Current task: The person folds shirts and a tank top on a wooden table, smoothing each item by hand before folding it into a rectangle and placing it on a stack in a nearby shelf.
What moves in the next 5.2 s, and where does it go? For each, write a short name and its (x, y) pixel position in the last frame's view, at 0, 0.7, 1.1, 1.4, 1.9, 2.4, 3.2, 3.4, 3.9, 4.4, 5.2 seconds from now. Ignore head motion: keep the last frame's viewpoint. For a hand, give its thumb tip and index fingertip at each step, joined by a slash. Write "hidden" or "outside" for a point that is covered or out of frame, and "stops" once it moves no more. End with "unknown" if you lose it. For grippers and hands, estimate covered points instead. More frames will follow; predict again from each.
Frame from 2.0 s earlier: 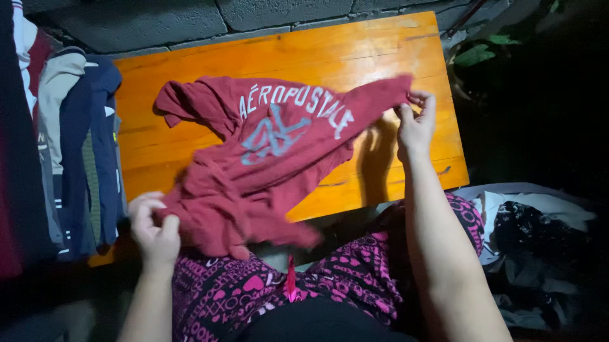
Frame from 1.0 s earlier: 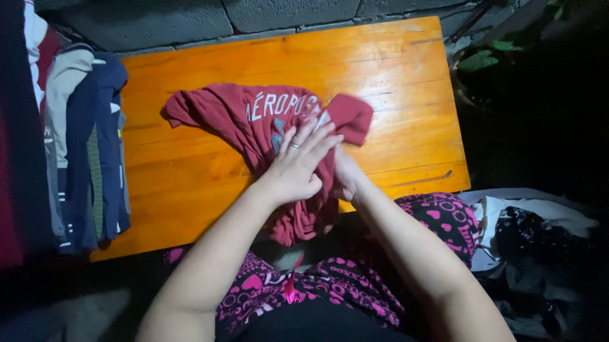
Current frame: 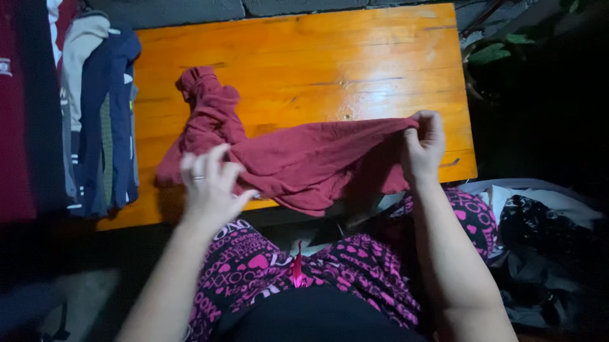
red Aeropostale T-shirt: (276, 161) (277, 170) (308, 198) (307, 184) outside (333, 90) (326, 17) outside (301, 118) (284, 97) (283, 82)
left hand: (252, 195)/(239, 173) (247, 223)/(250, 205) (222, 274)/(212, 259) (156, 211)/(144, 163) (248, 122)/(255, 107) (175, 163)/(173, 145) outside outside (157, 233)/(150, 226) (140, 187)/(137, 174) (128, 156)/(123, 159)
right hand: (409, 127)/(414, 120) (445, 145)/(444, 138) (511, 159)/(511, 150) (490, 153)/(487, 144) (460, 138)/(455, 128) (500, 156)/(495, 148) (575, 35)/(581, 25) (580, 58)/(584, 47) (512, 184)/(504, 171) (488, 112)/(487, 108) (461, 100)/(468, 101)

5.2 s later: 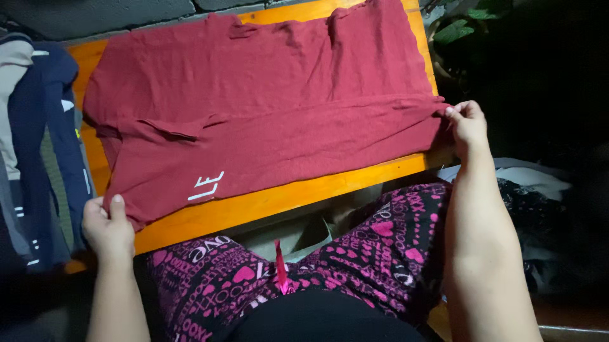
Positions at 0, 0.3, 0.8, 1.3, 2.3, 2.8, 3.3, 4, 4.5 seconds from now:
red Aeropostale T-shirt: (266, 109) (270, 113) (279, 116) (282, 122) (274, 127) (272, 121) (283, 136) (292, 151) (299, 154)
left hand: (118, 197)/(114, 200) (132, 203)/(123, 200) (125, 218)/(114, 212) (170, 180)/(156, 167) (158, 213)/(157, 207) (186, 214)/(176, 199) (213, 187)/(180, 160) (154, 123)/(132, 112) (178, 108)/(161, 105)
right hand: (447, 109)/(453, 110) (431, 135)/(447, 112) (444, 135)/(457, 115) (330, 153)/(320, 142) (260, 189)/(233, 181) (266, 203)/(249, 195) (333, 155)/(349, 122) (376, 92)/(379, 76) (391, 72)/(389, 59)

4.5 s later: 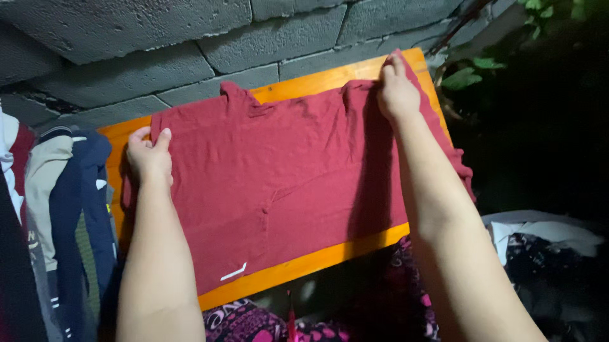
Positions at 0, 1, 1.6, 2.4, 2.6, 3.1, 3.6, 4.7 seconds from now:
red Aeropostale T-shirt: (295, 171) (276, 178) (278, 181) (287, 184) (289, 180) (304, 177) (335, 183) (255, 203)
left hand: (167, 132)/(149, 130) (115, 250)/(97, 250) (242, 194)/(225, 172) (245, 196)/(216, 168) (242, 195)/(212, 168) (237, 199)/(209, 171) (242, 212)/(228, 195) (175, 223)/(171, 199)
right hand: (385, 86)/(383, 73) (442, 152)/(441, 141) (316, 172)/(314, 150) (419, 153)/(452, 128) (420, 156)/(451, 135) (452, 127)/(455, 94) (467, 151)/(473, 86) (321, 178)/(313, 153)

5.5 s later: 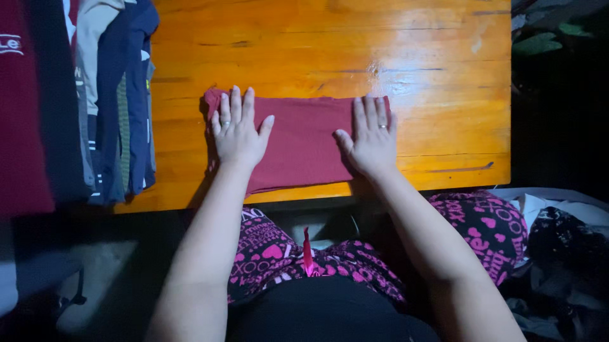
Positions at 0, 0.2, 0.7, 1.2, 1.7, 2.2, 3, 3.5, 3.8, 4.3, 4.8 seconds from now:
red Aeropostale T-shirt: (303, 143) (299, 146) (306, 134) (300, 170) (309, 158) (343, 158) (192, 95) outside outside outside hidden
left hand: (271, 119)/(250, 90) (255, 130)/(223, 101) (302, 135)/(308, 129) (247, 131)/(288, 121) (268, 151)/(290, 138) (290, 202)/(308, 193) (197, 178)/(193, 141) (57, 181)/(10, 168) (9, 197)/outside (194, 127)/(134, 87) (391, 190)/(413, 130)
right hand: (338, 134)/(358, 100) (360, 134)/(381, 104) (359, 162)/(368, 112) (304, 251)/(276, 238) (387, 158)/(362, 150) (387, 136)/(359, 135) outside outside outside (266, 97)/(270, 60) (451, 219)/(493, 191)

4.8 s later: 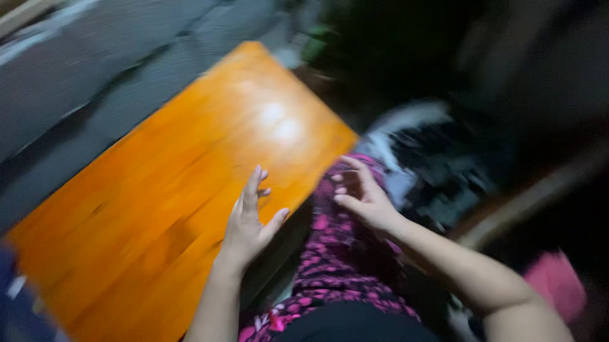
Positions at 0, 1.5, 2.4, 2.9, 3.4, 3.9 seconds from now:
black and white patterned tank top: (433, 152) (433, 152) (433, 152) (435, 163) (508, 144) (264, 187)
dark gray-green garment: (457, 190) (496, 167) (510, 166) (499, 176) stops
left hand: (285, 214)/(256, 169) (429, 199)/(430, 166) (428, 196)/(427, 165) (424, 197)/(423, 169) (422, 199)/(410, 158) (195, 271)/(199, 254)
right hand: (340, 195)/(346, 156) (472, 187)/(476, 183) (540, 182)/(562, 179) (463, 177)/(471, 159) (540, 130)/(526, 113) (327, 100)/(324, 86)

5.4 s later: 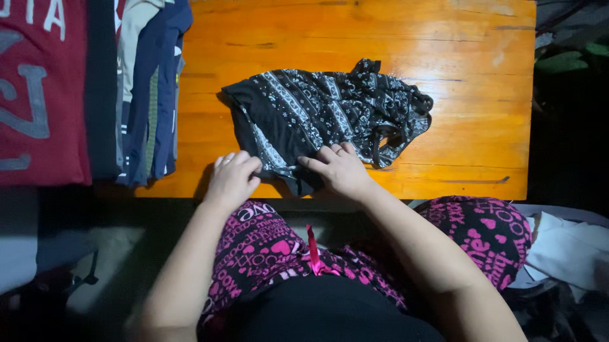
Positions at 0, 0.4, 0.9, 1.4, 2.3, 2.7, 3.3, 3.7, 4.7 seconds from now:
black and white patterned tank top: (328, 119) (322, 119) (331, 114) (361, 130) (372, 154) (300, 143) (350, 116) (409, 76) (223, 35)
left hand: (256, 179)/(257, 171) (265, 190)/(275, 169) (260, 163)/(261, 157) (252, 101)/(256, 93) (251, 47)/(275, 46) (322, 75)/(322, 82) outside outside (170, 141)/(154, 101)
right hand: (320, 172)/(301, 161) (316, 173)/(311, 167) (342, 159)/(345, 152) (496, 88)/(520, 88) (462, 187)/(505, 185) (368, 178)/(372, 132) (505, 159)/(507, 125) outside outside

